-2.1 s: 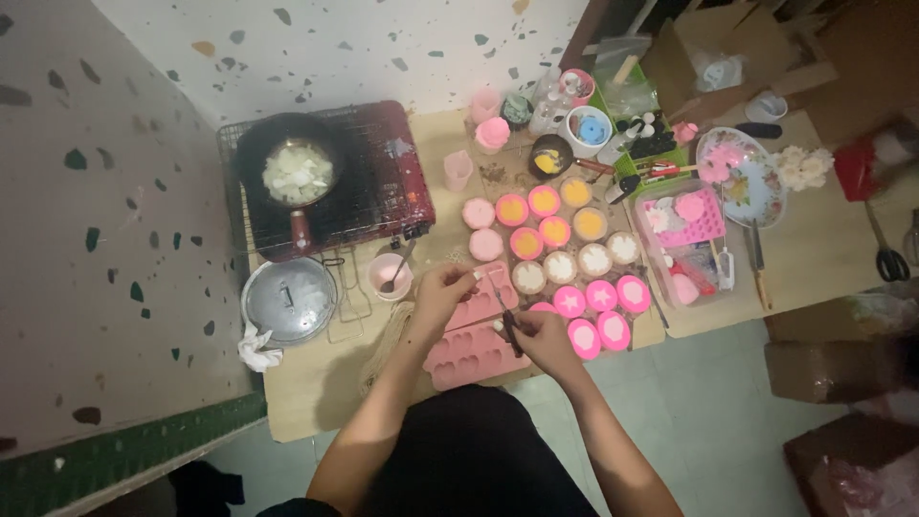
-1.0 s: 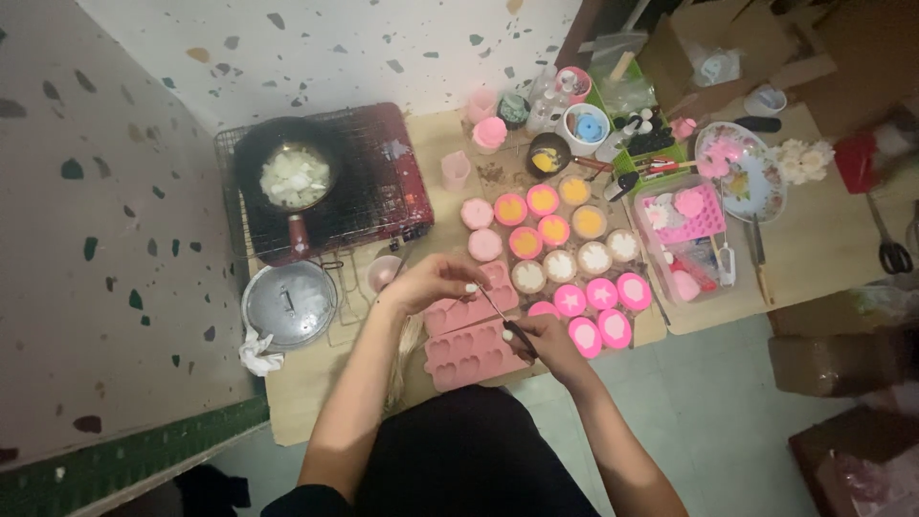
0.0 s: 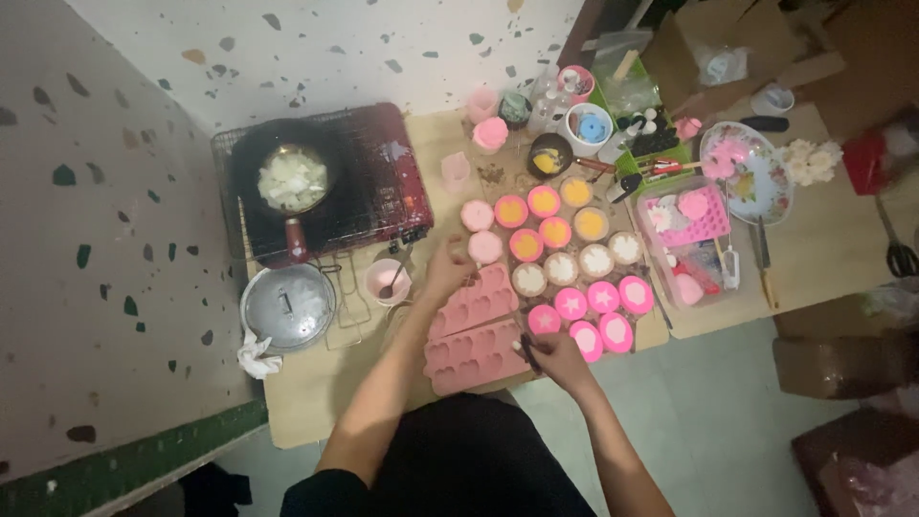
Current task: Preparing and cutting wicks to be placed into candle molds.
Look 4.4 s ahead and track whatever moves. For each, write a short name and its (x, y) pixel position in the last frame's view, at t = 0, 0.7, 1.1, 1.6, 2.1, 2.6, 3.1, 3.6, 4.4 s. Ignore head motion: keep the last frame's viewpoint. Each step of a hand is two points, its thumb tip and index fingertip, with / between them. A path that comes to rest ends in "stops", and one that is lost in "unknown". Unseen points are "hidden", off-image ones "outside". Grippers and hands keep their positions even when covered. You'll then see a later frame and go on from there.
black-handled scissors: (526, 343) (503, 323) (506, 324) (507, 325) (523, 351) (513, 327) stops
thin white candle wick: (472, 270) (480, 293) (474, 291) (477, 298) (464, 264) (482, 288) (480, 295) stops
left hand: (471, 266)/(458, 236) (478, 277)/(480, 257) (462, 283)/(480, 274) (462, 304)/(486, 286) (464, 269)/(469, 257) (477, 275)/(478, 257) (482, 288)/(486, 269) (472, 286)/(482, 272) (471, 308)/(489, 293)
right hand: (521, 344)/(529, 362) (503, 332)/(499, 333) (501, 336)/(517, 348) (504, 339)/(529, 351) (515, 355)/(530, 370) (513, 346)/(534, 352) (509, 343)/(519, 344) stops

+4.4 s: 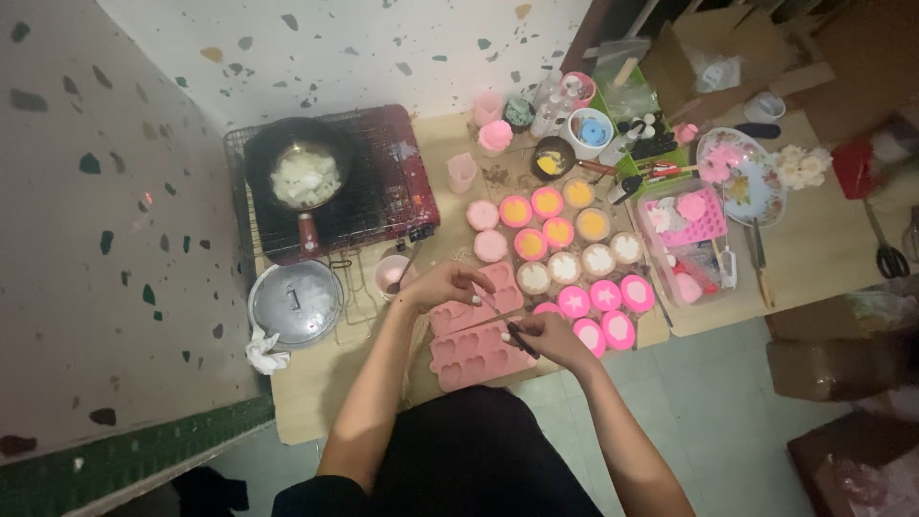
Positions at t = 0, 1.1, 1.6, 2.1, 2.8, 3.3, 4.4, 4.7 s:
thin white candle wick: (482, 296) hidden (470, 267) (476, 285) stops
left hand: (472, 305)/(490, 290) (458, 269)/(467, 252) (466, 261)/(448, 244) (476, 277)/(477, 255) (476, 279)/(480, 259) (471, 273)/(479, 266) (465, 301)/(486, 284) (465, 302)/(486, 288)
right hand: (508, 335)/(519, 347) (508, 338)/(520, 354) (515, 336)/(528, 349) (502, 332)/(523, 339) (500, 329)/(505, 332) stops

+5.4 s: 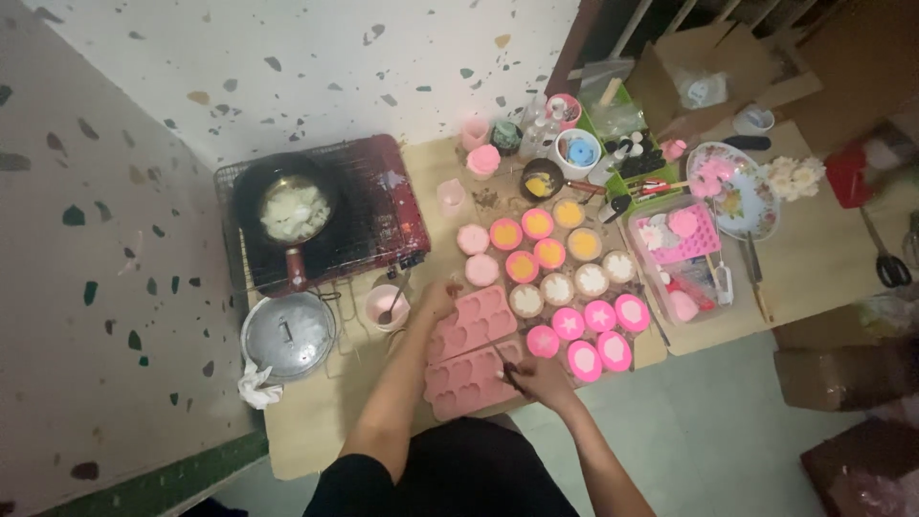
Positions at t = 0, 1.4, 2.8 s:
black-handled scissors: (507, 368) (490, 341) (517, 361)
right hand: (505, 370)/(520, 385) (488, 356)/(502, 361) (514, 364)/(525, 377)

